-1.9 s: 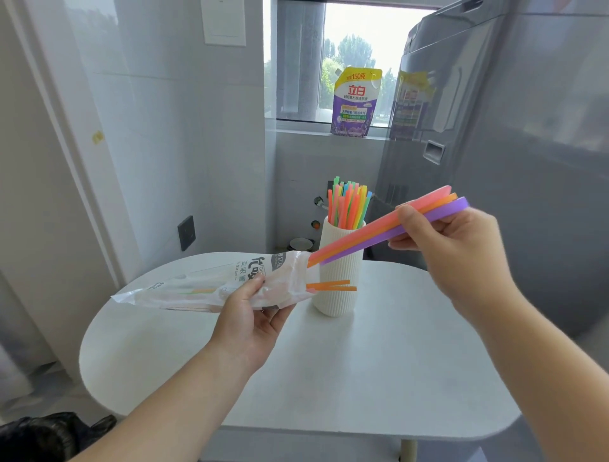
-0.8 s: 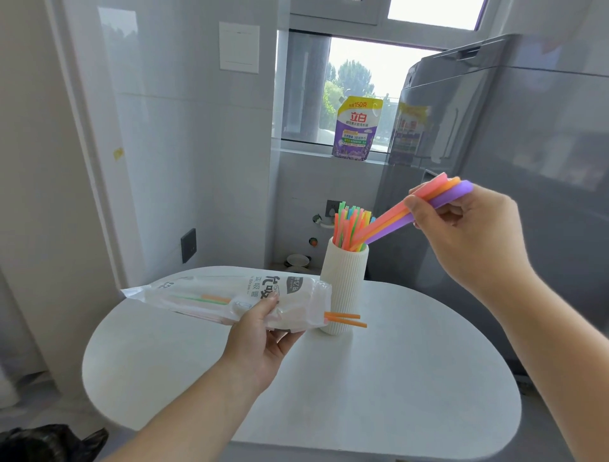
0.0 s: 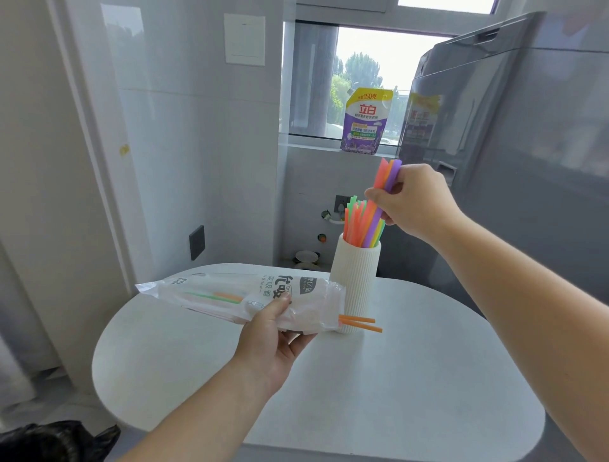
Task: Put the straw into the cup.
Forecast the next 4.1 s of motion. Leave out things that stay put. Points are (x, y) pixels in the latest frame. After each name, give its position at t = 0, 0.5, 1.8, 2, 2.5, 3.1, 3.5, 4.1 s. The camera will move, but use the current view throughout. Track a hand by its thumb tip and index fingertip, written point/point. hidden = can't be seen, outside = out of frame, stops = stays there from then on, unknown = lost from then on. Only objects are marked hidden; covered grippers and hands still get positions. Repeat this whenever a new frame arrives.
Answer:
white plastic straw wrapper: (247, 298) (249, 299) (245, 298) (245, 298) (240, 289) (241, 268) (239, 263) (244, 289)
pink, orange and purple straw bunch: (379, 203) (363, 213) (359, 225) stops
orange and pink straw bunch: (354, 323) (355, 325) (354, 327) (355, 326) (360, 331) (373, 352) (370, 354) (361, 311)
green, yellow and pink straw bunch: (214, 297) (215, 297) (212, 295) (211, 294) (211, 286) (225, 269) (226, 268) (230, 289)
left hand: (295, 297)/(295, 289) (295, 298)/(296, 292) (293, 297)/(295, 288) (294, 297)/(294, 286) (295, 292)/(295, 281) (318, 294)/(310, 267) (318, 300)/(314, 272) (302, 294)/(301, 284)
right hand: (368, 189)/(382, 199) (362, 202)/(363, 184) (359, 213)/(361, 195) (368, 209)/(375, 181) (378, 303)/(365, 317) (381, 318)/(360, 340) (357, 334)/(348, 345) (397, 309)/(395, 306)

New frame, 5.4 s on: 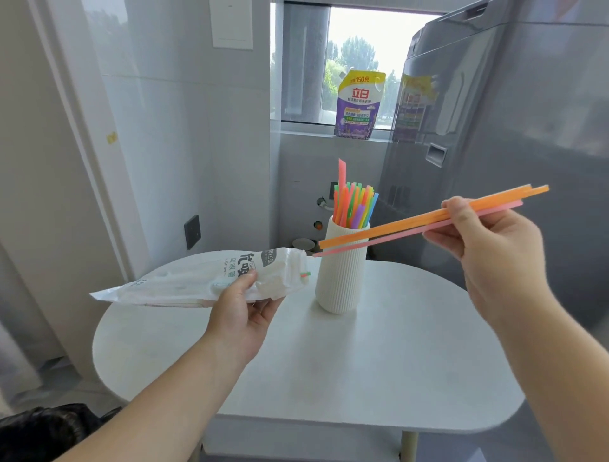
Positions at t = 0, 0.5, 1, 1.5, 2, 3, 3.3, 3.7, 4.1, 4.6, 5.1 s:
white plastic straw wrapper: (209, 281) (225, 280) (229, 279) (228, 278) (231, 279) (245, 251) (252, 239) (245, 232) (237, 229) (238, 228) (237, 234)
orange and pink straw bunch: (428, 222) (419, 155) (375, 166) (355, 183) (346, 206) (349, 210) hidden hidden hidden hidden hidden
green, yellow and pink straw bunch: hidden hidden hidden hidden hidden (226, 256) (243, 254) (241, 251) (244, 252) (247, 256) (247, 263)
left hand: (263, 271)/(265, 266) (277, 276)/(275, 267) (279, 277)/(278, 268) (280, 277)/(279, 267) (282, 277)/(281, 268) (314, 283)/(308, 256) (320, 291)/(316, 265) (310, 286)/(306, 261) (307, 286)/(303, 257) (304, 281)/(300, 254) (306, 283)/(299, 253)
right hand: (454, 200)/(445, 209) (422, 133)/(416, 146) (365, 151)/(370, 169) (339, 175)/(372, 127) (344, 172)/(346, 177) (369, 291)/(341, 297) (357, 308)/(333, 312) (345, 310)/(325, 322) (343, 307)/(333, 315) (349, 299)/(339, 314) (347, 298)/(332, 310)

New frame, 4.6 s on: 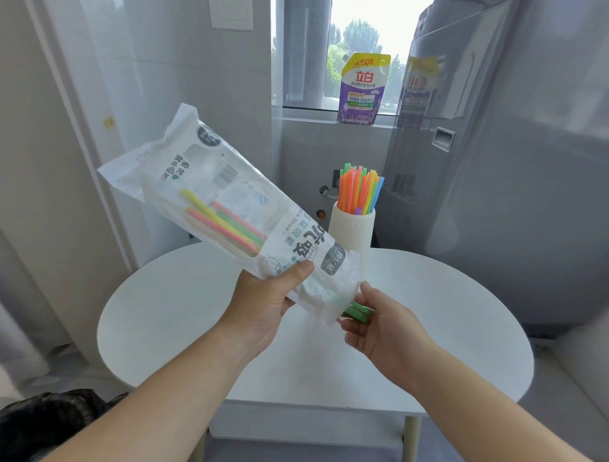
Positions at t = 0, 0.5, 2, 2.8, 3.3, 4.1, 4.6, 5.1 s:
white plastic straw wrapper: (240, 213) (239, 219) (242, 226) (252, 237) (254, 245) (255, 253) stops
green, yellow and pink straw bunch: (249, 242) (250, 249) (357, 286) (362, 287) (367, 283) (369, 263) stops
left hand: (308, 267)/(304, 240) (310, 268)/(303, 239) (293, 254)/(288, 239) (302, 259)/(298, 243) (305, 263)/(300, 247) stops
right hand: (354, 285)/(344, 300) (352, 284)/(337, 297) (371, 278)/(366, 286) (374, 283)/(374, 287) (379, 272)/(379, 278) (372, 253)/(362, 258) (370, 247)/(362, 250) (376, 246)/(365, 251)

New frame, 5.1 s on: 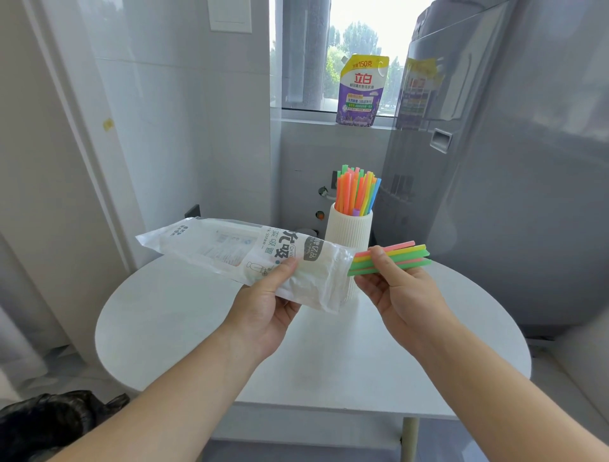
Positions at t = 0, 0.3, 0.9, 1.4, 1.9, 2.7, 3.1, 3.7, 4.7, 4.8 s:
white plastic straw wrapper: (252, 257) (235, 256) (210, 256) (221, 255) (224, 255) (227, 255) (228, 254) (229, 254) stops
green, yellow and pink straw bunch: (366, 261) (375, 248) (465, 179) (436, 122) (418, 111) (404, 108) (400, 115) (389, 121) (374, 142) (375, 142)
left hand: (303, 260)/(299, 251) (281, 252)/(276, 245) (263, 247)/(258, 242) (272, 250)/(265, 243) (274, 251)/(267, 244) (275, 252)/(268, 245) (277, 253)/(271, 246) (278, 253)/(271, 246) stops
right hand: (373, 247)/(362, 252) (396, 231)/(387, 239) (492, 154)/(488, 164) (448, 96)/(450, 99) (427, 82)/(431, 84) (406, 81)/(412, 81) (403, 86)/(407, 86) (392, 97)/(397, 97) (368, 123)/(377, 123) (368, 122)/(376, 120)

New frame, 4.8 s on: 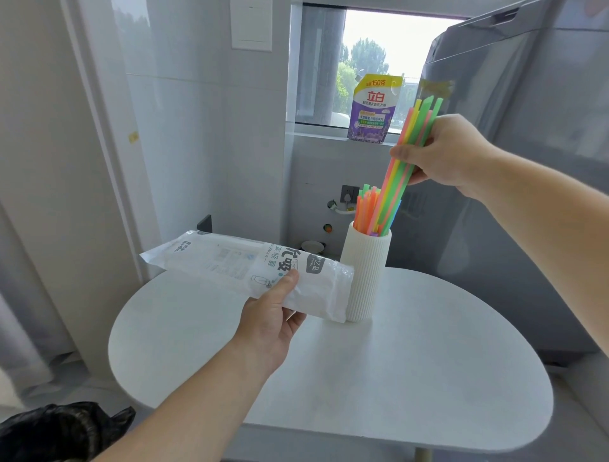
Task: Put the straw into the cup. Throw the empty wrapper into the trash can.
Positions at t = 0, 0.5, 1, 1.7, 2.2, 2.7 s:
white plastic straw wrapper: (253, 271) (254, 270) (257, 271) (258, 270) (265, 278) (151, 371)
green, yellow and pink straw bunch: (403, 167) (396, 176) (390, 194) (382, 218) stops
left hand: (301, 274)/(295, 266) (301, 274)/(294, 266) (304, 275)/(297, 265) (303, 277)/(297, 266) (303, 288)/(299, 272) (187, 389)/(199, 363)
right hand: (393, 144)/(401, 143) (382, 160)/(390, 161) (369, 190)/(393, 170) (360, 185)/(367, 163) (372, 178)/(375, 156) (258, 365)/(238, 386)

